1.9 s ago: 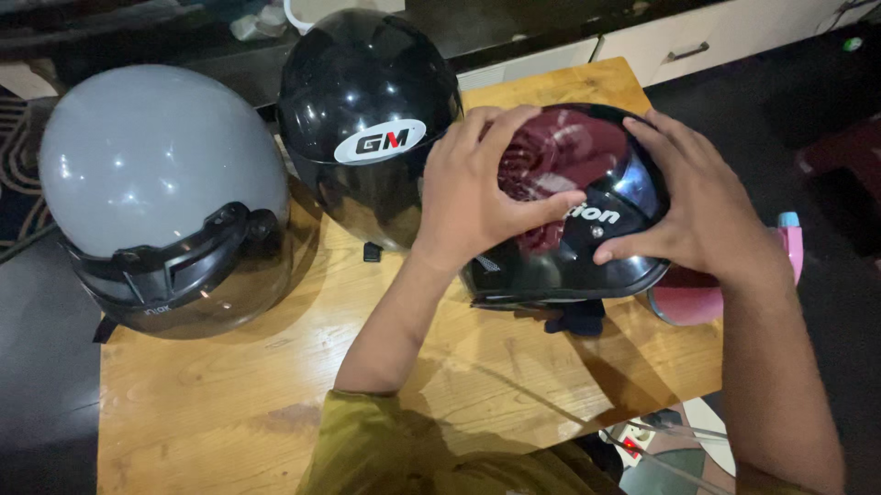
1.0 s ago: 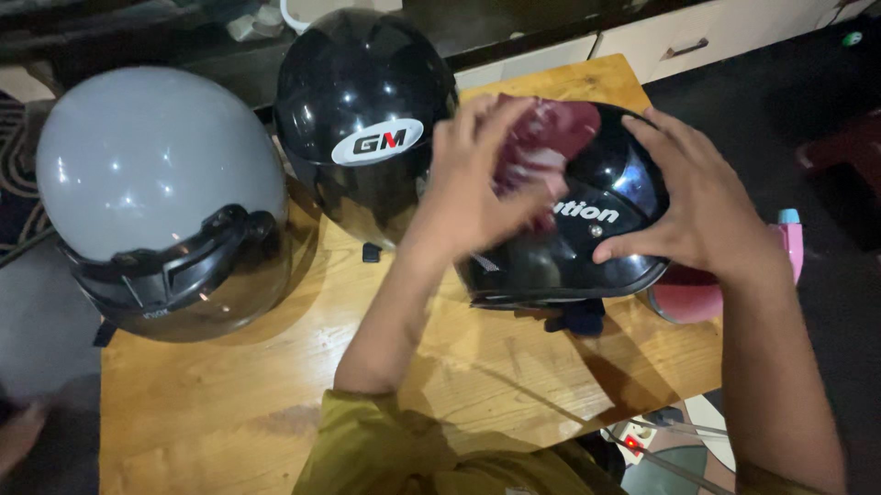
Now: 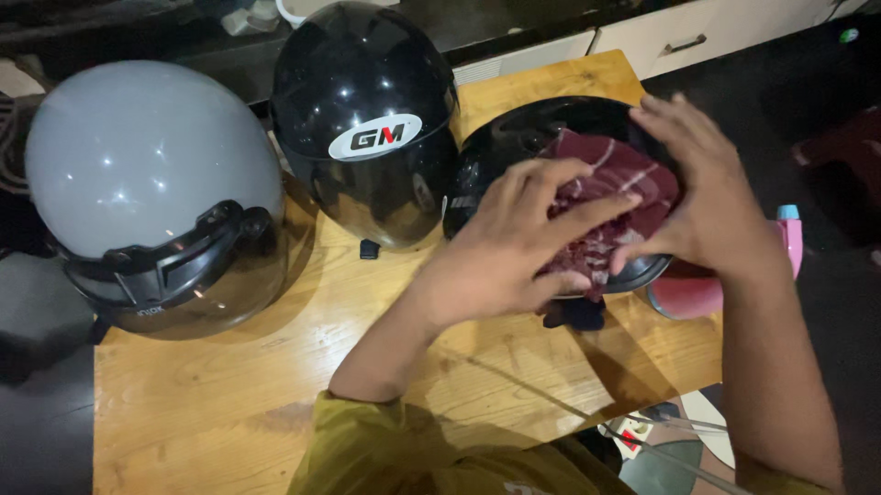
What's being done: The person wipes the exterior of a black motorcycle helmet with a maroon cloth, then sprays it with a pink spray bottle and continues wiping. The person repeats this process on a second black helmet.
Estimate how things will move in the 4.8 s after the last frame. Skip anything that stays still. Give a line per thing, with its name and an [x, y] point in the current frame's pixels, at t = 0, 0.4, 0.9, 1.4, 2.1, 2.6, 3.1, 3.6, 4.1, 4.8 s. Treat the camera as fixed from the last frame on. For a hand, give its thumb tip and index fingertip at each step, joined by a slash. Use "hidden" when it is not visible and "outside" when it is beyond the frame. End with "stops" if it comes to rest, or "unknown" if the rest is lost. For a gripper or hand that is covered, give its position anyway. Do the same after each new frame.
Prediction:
maroon checked cloth: [613, 203] [624, 189] [652, 171] [589, 176] [612, 164] [602, 148] [630, 156] [631, 136] [656, 148] [612, 173]
left hand: [578, 279]/[626, 196] [572, 245]/[612, 159] [621, 288]/[635, 142] [548, 280]/[521, 103] [539, 275]/[523, 115] [541, 275]/[521, 113] [540, 278]/[528, 115] [538, 277]/[524, 117] [543, 277]/[536, 123] [535, 279]/[535, 121]
right hand: [609, 272]/[636, 116] [613, 279]/[658, 100] [606, 255]/[638, 125] [609, 242]/[631, 181] [609, 220]/[615, 154] [559, 186]/[607, 102] [591, 184]/[604, 130] [617, 170]/[585, 128] [624, 203]/[623, 134] [583, 234]/[600, 217]

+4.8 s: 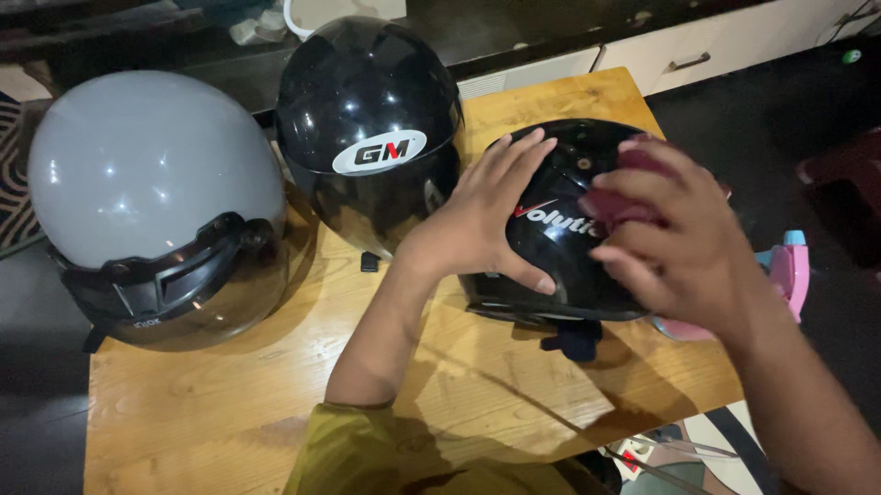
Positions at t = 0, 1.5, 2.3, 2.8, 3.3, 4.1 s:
maroon checked cloth: [630, 193] [623, 200] [595, 214] [639, 137] [648, 127] [621, 175]
black Evolution helmet: [589, 220] [596, 218] [596, 218] [606, 219] stops
right hand: [600, 253]/[618, 236] [616, 273]/[636, 239] [607, 252]/[592, 154] [657, 196]/[610, 129] [662, 186]/[611, 138] [654, 229]/[593, 212]

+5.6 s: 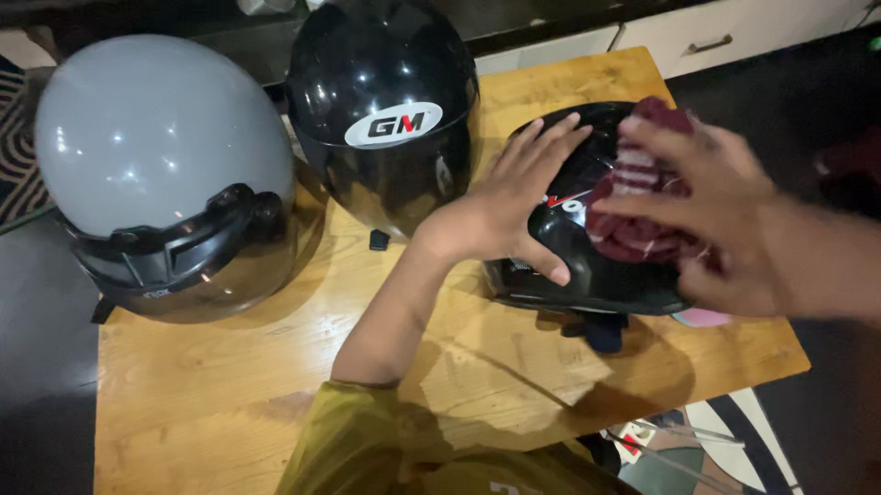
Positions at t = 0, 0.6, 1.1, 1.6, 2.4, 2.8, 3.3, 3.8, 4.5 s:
maroon checked cloth: [644, 190] [669, 124] [619, 153] [620, 160] [637, 145] [633, 133] [660, 114] [688, 109] [652, 165]
left hand: [566, 290]/[581, 132] [561, 277]/[566, 128] [558, 276]/[563, 124] [565, 279]/[573, 125] stops
right hand: [686, 254]/[613, 213] [667, 144]/[671, 80] [607, 231]/[610, 127] [622, 217]/[609, 139] [672, 206]/[628, 168] [665, 185]/[611, 162] [622, 178]/[654, 148] [645, 157]/[668, 112] [626, 239]/[627, 141]

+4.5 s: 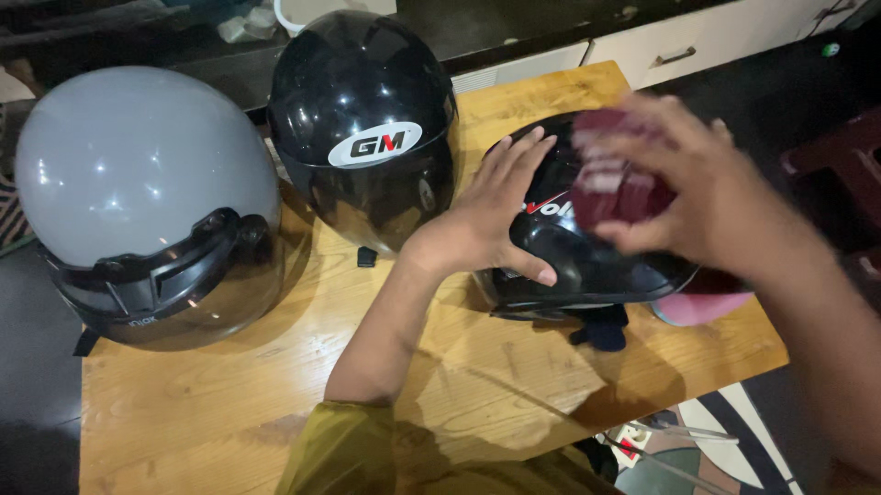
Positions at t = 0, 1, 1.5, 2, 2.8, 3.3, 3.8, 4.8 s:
maroon checked cloth: [619, 172] [587, 180] [580, 204] [596, 155] [562, 180] [574, 133] [597, 105] [581, 132]
left hand: [551, 287]/[546, 140] [551, 289]/[544, 136] [548, 290]/[545, 141] [553, 288]/[544, 140] [554, 289]/[517, 132] [554, 287]/[498, 146] [556, 286]/[504, 146] [551, 291]/[504, 150]
right hand: [600, 244]/[594, 150] [592, 227]/[586, 160] [590, 243]/[573, 161] [588, 204]/[572, 119] [572, 221]/[554, 139] [568, 179]/[543, 95] [575, 148]/[575, 58] [550, 183]/[565, 79]

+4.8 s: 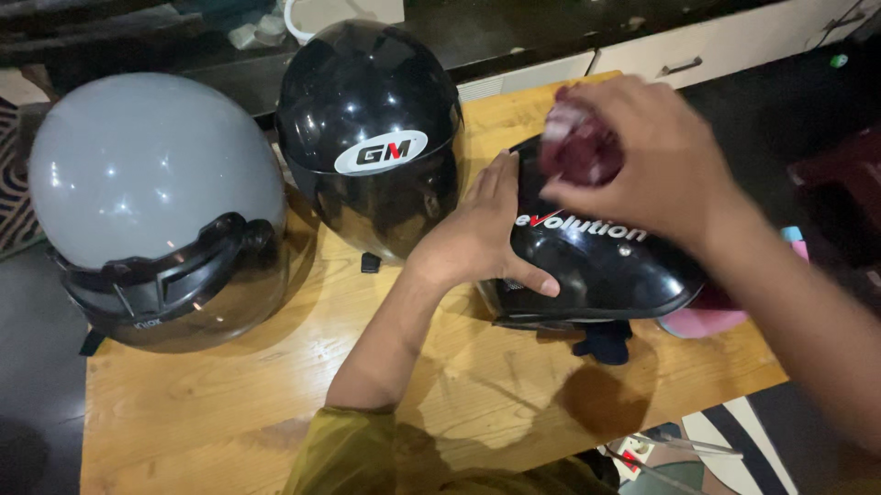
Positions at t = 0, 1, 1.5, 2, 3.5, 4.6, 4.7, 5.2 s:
maroon checked cloth: [581, 142] [539, 201] [548, 189] [571, 154] [569, 156] [562, 165] [592, 121] [584, 129]
right hand: [549, 191]/[565, 89] [539, 247]/[530, 157] [549, 237]/[542, 150] [557, 192]/[549, 106] [555, 198]/[557, 105] [555, 214]/[542, 122] [562, 162]/[572, 67] [564, 170]/[571, 72]

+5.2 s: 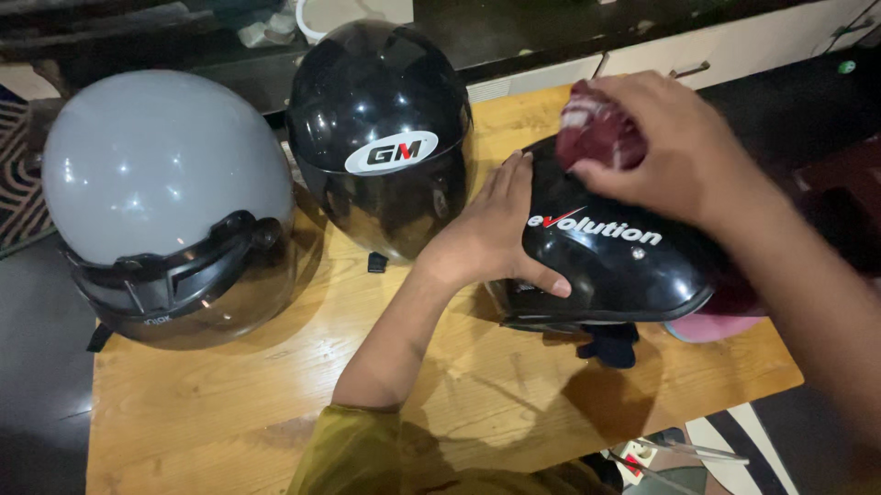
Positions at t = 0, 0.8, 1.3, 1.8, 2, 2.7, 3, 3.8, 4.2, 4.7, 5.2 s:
maroon checked cloth: [597, 131] [591, 118] [562, 181] [587, 192] [608, 186] [602, 170] [615, 213] [517, 248] [476, 278] [481, 250] [512, 276]
black Evolution helmet: [619, 227] [628, 225] [622, 225] [628, 227] [637, 221] [634, 229] [640, 238] [623, 232] [612, 234] [609, 213] [595, 214]
left hand: [564, 297]/[519, 154] [550, 285]/[510, 149] [538, 263]/[529, 141] [602, 229]/[598, 153] [601, 230]/[613, 162] [621, 199]/[627, 152] [626, 243]/[630, 201] [524, 266]/[506, 233] [474, 267]/[482, 249] [494, 254]/[473, 202] [527, 288]/[493, 218]
right hand: [576, 172]/[585, 74] [561, 157]/[579, 66] [573, 242]/[600, 128] [640, 307]/[656, 117] [681, 279]/[665, 102] [669, 263]/[642, 110] [677, 257]/[634, 119] [603, 229]/[616, 146] [617, 217]/[642, 151] [678, 267]/[741, 149] [675, 299]/[720, 194]

